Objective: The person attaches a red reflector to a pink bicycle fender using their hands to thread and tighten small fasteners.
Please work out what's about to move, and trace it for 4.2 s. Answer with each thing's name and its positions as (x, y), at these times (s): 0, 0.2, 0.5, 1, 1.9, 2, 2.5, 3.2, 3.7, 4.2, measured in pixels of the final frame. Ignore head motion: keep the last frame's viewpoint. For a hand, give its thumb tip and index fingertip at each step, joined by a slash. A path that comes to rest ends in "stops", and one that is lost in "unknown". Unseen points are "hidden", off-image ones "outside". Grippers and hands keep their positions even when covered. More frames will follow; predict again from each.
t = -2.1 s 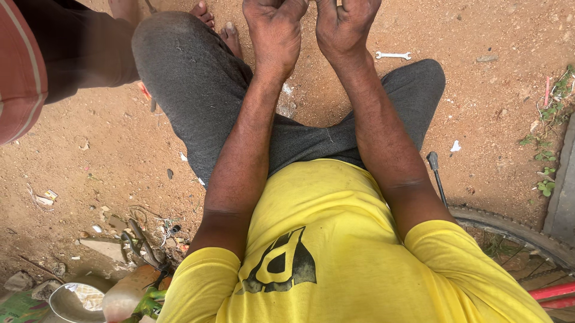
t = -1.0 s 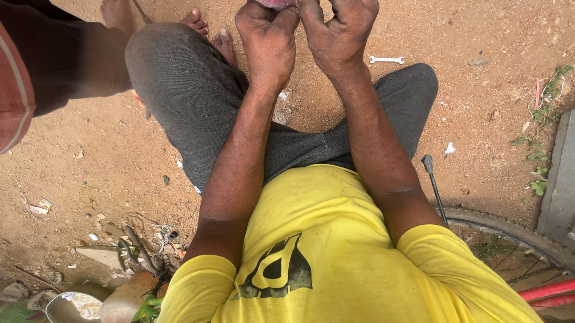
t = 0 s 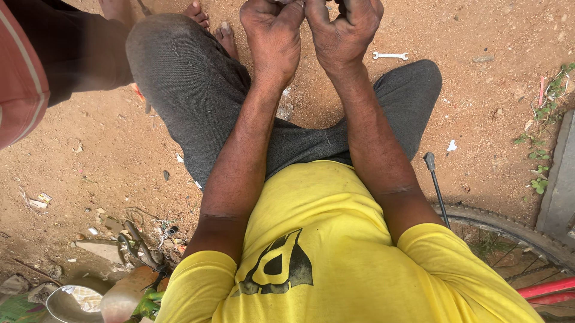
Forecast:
right hand: outside/(324, 10) outside/(323, 6) outside unknown

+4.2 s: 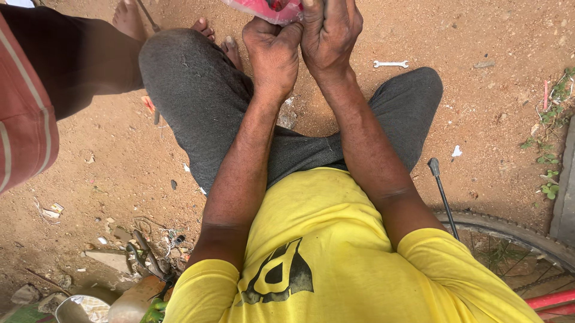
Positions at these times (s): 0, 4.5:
red reflector with black housing: (277, 4) (260, 5)
left hand: (297, 25)/(300, 38) (299, 25)/(298, 19)
right hand: outside (387, 68)/(387, 63)

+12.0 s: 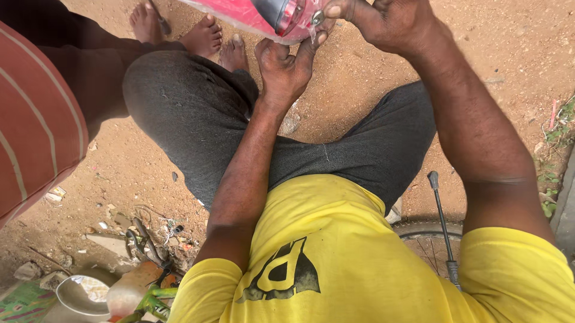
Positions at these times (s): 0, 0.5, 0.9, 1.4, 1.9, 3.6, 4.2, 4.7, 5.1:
small silver wrench: hidden hidden hidden hidden hidden (350, 142) outside hidden hidden
left hand: (318, 35)/(313, 28) (318, 36)/(311, 28) (319, 38)/(313, 30) (318, 35)/(314, 25) (298, 46)/(290, 32) (361, 257)/(364, 229) unknown
right hand: (336, 16)/(344, 16) (328, 21)/(330, 19) unknown

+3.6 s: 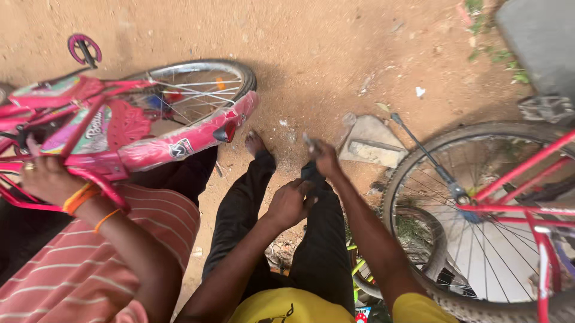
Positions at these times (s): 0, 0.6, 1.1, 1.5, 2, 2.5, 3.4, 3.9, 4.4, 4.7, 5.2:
small silver wrench: (309, 142) (393, 258) outside hidden hidden hidden hidden hidden hidden hidden hidden
left hand: (313, 201)/(311, 188) (399, 277)/(397, 260) (289, 56)/(270, 61) unknown
right hand: (309, 151)/(308, 142) (389, 258)/(388, 242) outside unknown

